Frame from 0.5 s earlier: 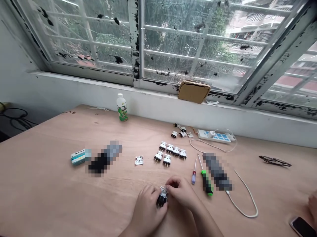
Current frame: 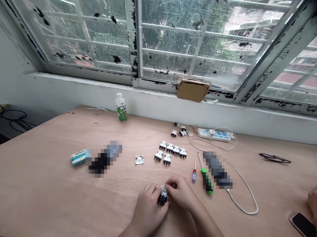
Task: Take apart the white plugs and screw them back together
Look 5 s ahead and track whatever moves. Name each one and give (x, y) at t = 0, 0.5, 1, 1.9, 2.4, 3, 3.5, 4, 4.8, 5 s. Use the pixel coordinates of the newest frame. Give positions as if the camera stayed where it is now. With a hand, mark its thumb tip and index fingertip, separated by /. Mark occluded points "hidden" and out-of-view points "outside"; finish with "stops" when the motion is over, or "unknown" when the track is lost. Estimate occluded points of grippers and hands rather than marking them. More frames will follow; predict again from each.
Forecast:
white plug cover: (140, 160) (140, 160) (142, 160) (143, 160) (144, 162) (152, 185) (150, 189) (149, 192) (179, 199) (179, 199)
left hand: (165, 201)/(166, 197) (147, 173)/(150, 174) (140, 157)/(142, 160) (142, 159)/(143, 161) (143, 158)/(143, 161) (151, 179)/(151, 183) (139, 181)/(139, 185) (140, 184)/(141, 188) (146, 196)/(154, 184) (158, 207)/(167, 188)
right hand: (167, 186)/(166, 190) (179, 185)/(177, 184) (182, 200)/(178, 202) (186, 207)/(185, 202) (183, 203)/(181, 202) (182, 198)/(178, 199) (149, 194)/(149, 187) (147, 197)/(149, 189) (183, 206)/(180, 203) (184, 207)/(180, 204)

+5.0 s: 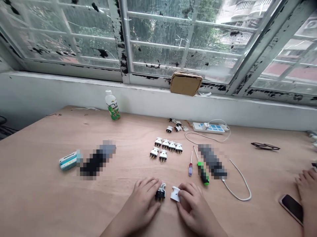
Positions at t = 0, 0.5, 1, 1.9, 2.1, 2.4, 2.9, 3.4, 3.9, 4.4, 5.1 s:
black and white plug body with prongs: (160, 192) (163, 198) (164, 199) (166, 197) (165, 198) (165, 197) (168, 196) stops
white plug cover: (175, 194) (165, 193) (164, 192) (166, 192) (166, 192) (166, 192) (169, 191) (170, 191) (168, 191) stops
green and black screwdriver: (202, 171) (202, 171) (202, 171) (202, 171) (202, 171) (202, 171) (202, 171) (202, 171) (202, 170) (218, 170) (199, 185)
left hand: (155, 204)/(164, 184) (163, 209)/(163, 182) (164, 211)/(164, 185) (157, 192)/(157, 200) (163, 192)/(164, 199) (163, 191)/(165, 198) (173, 189)/(167, 195) (167, 191)/(167, 197) (165, 196)/(169, 197) (165, 197)/(169, 190) (165, 199)/(170, 191)
right hand: (181, 201)/(177, 199) (172, 201)/(167, 198) (170, 200)/(164, 200) (176, 206)/(169, 203) (175, 204)/(169, 204) (178, 204)/(174, 208) (180, 206)/(176, 209) (188, 199)/(183, 201) (201, 179)/(204, 169) (219, 175)/(226, 168) (205, 192)/(211, 174)

